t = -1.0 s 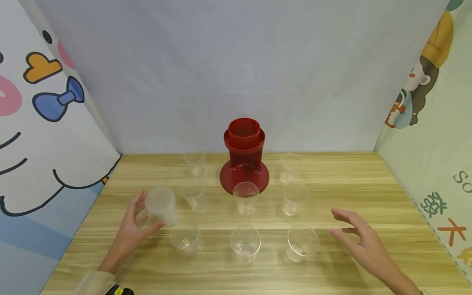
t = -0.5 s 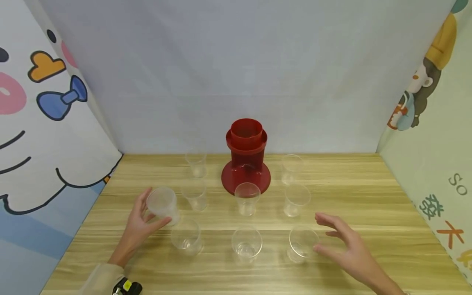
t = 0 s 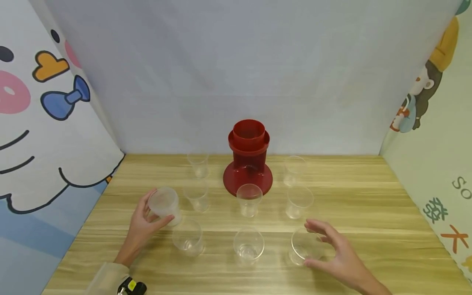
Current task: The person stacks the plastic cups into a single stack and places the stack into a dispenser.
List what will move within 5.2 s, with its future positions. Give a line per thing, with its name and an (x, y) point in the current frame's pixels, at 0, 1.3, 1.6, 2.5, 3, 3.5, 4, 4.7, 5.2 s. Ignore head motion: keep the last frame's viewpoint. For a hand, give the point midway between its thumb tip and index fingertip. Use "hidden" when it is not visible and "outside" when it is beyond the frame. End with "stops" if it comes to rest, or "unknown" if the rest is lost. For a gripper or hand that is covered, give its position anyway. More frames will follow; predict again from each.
clear plastic cup: (304, 247) (304, 243) (305, 242) (300, 232) (289, 222) (276, 213) (255, 204) (234, 203) (223, 200)
right hand: (299, 235) (296, 234) (296, 232) (289, 222) (280, 213) (267, 205) (248, 198) (229, 197) (218, 195)

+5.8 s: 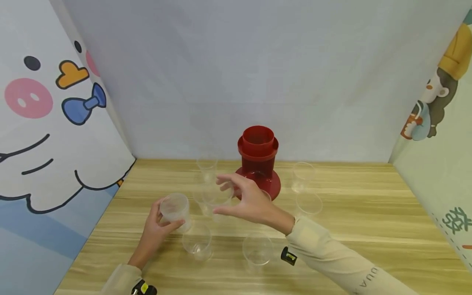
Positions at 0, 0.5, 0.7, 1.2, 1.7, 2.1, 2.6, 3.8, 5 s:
clear plastic cup: (217, 197) (202, 193) (195, 191) (181, 188) (173, 191) (174, 202) (174, 207) (174, 209) hidden
right hand: (213, 192) (198, 184) (192, 183) (178, 180) (170, 182) (172, 190) (174, 196) (182, 201) (219, 215)

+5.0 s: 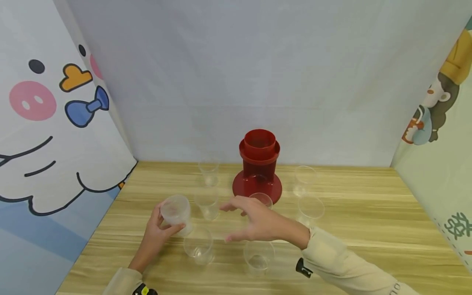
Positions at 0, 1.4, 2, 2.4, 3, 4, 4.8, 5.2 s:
clear plastic cup: (259, 256) (259, 256) (259, 254) (258, 255) (256, 251) (251, 241) (245, 229) (240, 225)
right hand: (221, 219) (252, 243) (251, 247) (250, 247) (249, 243) (244, 233) (237, 224) (233, 218)

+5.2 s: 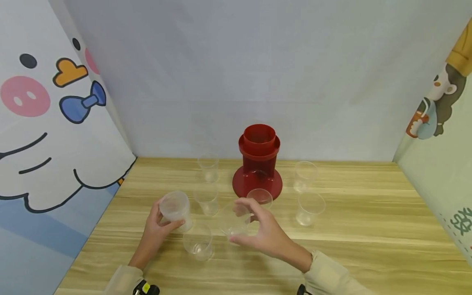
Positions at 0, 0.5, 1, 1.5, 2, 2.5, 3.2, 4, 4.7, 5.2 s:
clear plastic cup: (235, 222) (223, 216) (214, 210) (204, 203) (195, 194) (184, 185) (173, 193) (174, 205) stops
right hand: (230, 215) (220, 209) (210, 201) (200, 195) (192, 185) (180, 175) (171, 184) (174, 193) (181, 197) (186, 195)

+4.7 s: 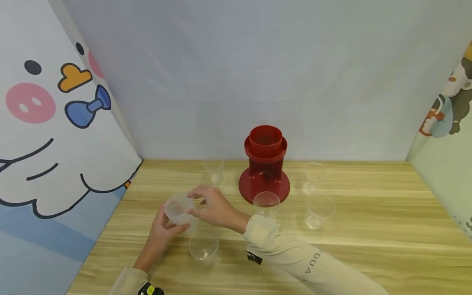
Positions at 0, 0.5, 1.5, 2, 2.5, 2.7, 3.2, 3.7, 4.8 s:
clear plastic cup: (205, 247) (205, 247) (205, 247) (205, 247) (204, 246) (204, 246) (205, 244) (208, 238) (211, 224)
right hand: (187, 201) (192, 200) (203, 219) (205, 229) (202, 235) (203, 236) (205, 234) (207, 228) (209, 215)

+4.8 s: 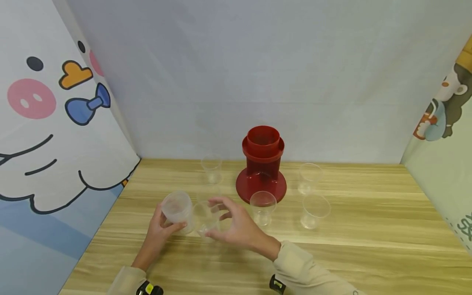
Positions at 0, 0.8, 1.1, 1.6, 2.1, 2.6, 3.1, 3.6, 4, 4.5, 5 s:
clear plastic cup: (208, 221) (200, 213) (194, 209) (188, 199) (182, 192) (175, 188) (167, 195) (172, 204) (173, 208) stops
right hand: (206, 212) (197, 202) (193, 199) (189, 189) (184, 183) (175, 179) (169, 183) (172, 193) (173, 194) (176, 199) (176, 197)

